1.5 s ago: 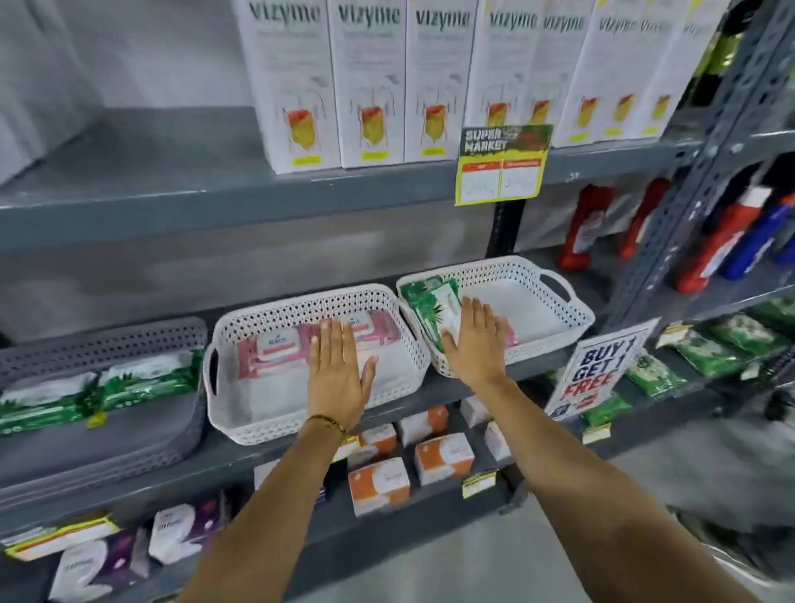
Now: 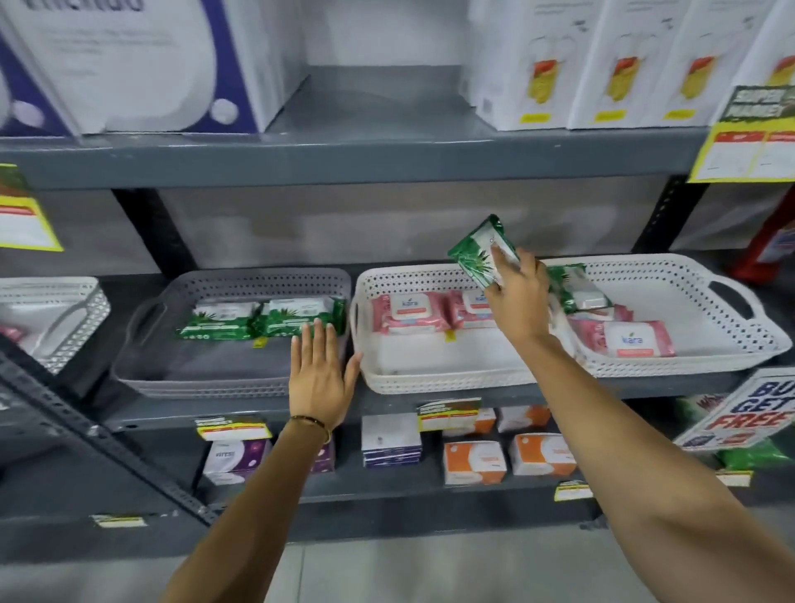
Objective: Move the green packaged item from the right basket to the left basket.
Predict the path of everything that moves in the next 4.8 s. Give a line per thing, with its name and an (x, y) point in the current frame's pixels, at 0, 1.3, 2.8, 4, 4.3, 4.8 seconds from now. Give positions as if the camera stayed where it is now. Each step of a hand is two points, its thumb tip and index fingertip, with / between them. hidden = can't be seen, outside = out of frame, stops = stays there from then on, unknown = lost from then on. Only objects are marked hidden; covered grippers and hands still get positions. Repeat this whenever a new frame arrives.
green wet wipes pack: (482, 252) (205, 355) stops
green wet wipes pack: (576, 287) (576, 287) (558, 283) (381, 283) (288, 330) (289, 352)
left hand: (359, 352)/(326, 324) (189, 381)/(165, 357) (512, 355)/(481, 331) (339, 383)/(315, 349) (238, 386)/(220, 354) (228, 384)/(211, 354)
right hand: (497, 286)/(498, 250) (223, 358)/(207, 340) (557, 295)/(589, 284) (389, 318)/(406, 265) (304, 352)/(298, 293) (320, 356)/(295, 316)

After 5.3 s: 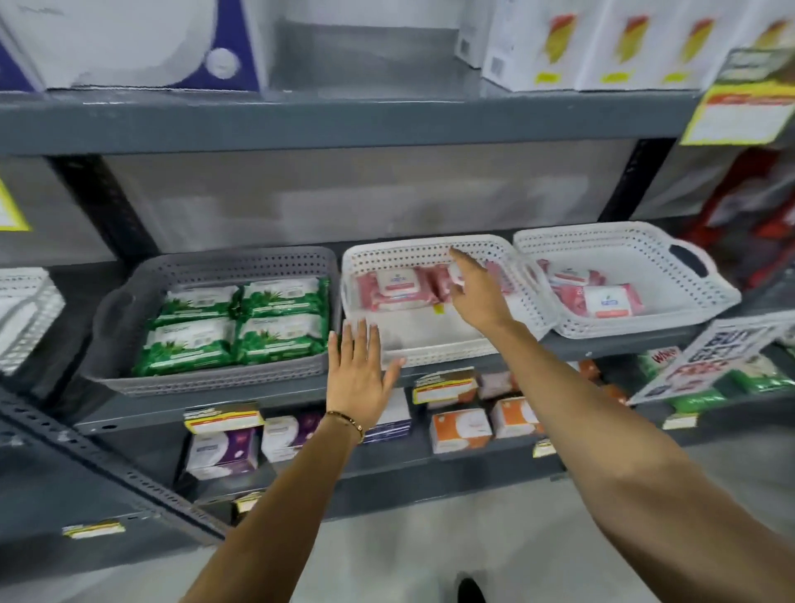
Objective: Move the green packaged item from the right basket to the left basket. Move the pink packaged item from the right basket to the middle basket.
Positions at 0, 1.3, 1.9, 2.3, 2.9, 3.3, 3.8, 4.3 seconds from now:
pink Kara wipes pack: (602, 301) (580, 298) (580, 272) (476, 268) (415, 320) (407, 322) stops
pink Kara wipes pack: (571, 276) (571, 276) (571, 276) (571, 276) (571, 276) (583, 282) (542, 280) (556, 252)
left hand: (401, 356)/(369, 322) (485, 332)/(444, 321) (482, 336)/(439, 316) (434, 339)/(392, 320) (423, 340)/(384, 316) (509, 330)/(477, 300) (531, 321)/(496, 310) (534, 322)/(499, 302)
right hand: (456, 285)/(451, 249) (586, 316)/(588, 275) (584, 296)/(603, 250) (487, 290)/(488, 249) (416, 316)/(414, 284) (539, 263)/(539, 249) (556, 297)/(566, 265) (575, 265)/(591, 243)

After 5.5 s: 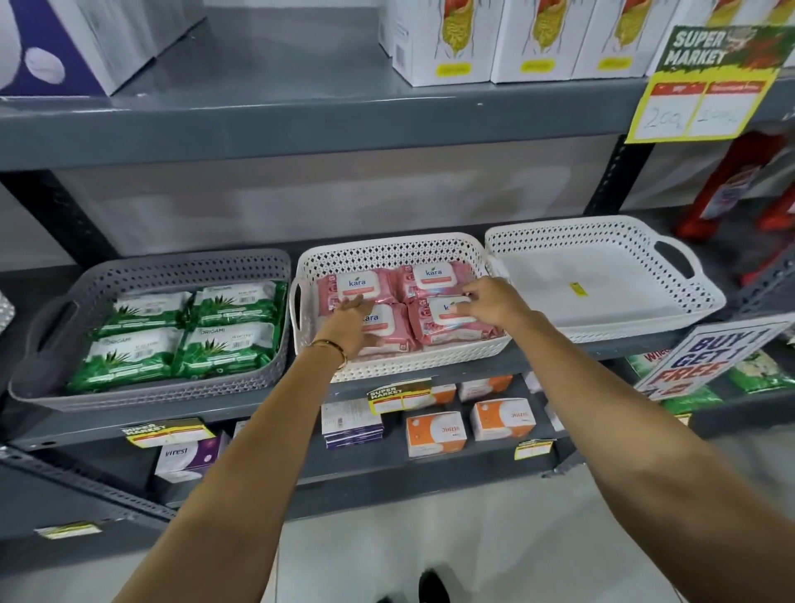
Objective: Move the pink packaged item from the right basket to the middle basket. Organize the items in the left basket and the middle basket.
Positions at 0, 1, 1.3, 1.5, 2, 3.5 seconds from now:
green wet wipes pack: (127, 357) (127, 357) (127, 357) (127, 357) (127, 357) (154, 353)
left hand: (384, 340)/(373, 296) (383, 323)/(357, 286) (389, 292)/(359, 265) (393, 289)/(368, 267) (387, 291)/(368, 271) (126, 378)/(146, 334)
right hand: (451, 311)/(461, 303) (445, 298)/(453, 272) (428, 293)/(439, 262) (422, 290)/(430, 262) (422, 291)/(430, 266) (229, 366)/(212, 333)

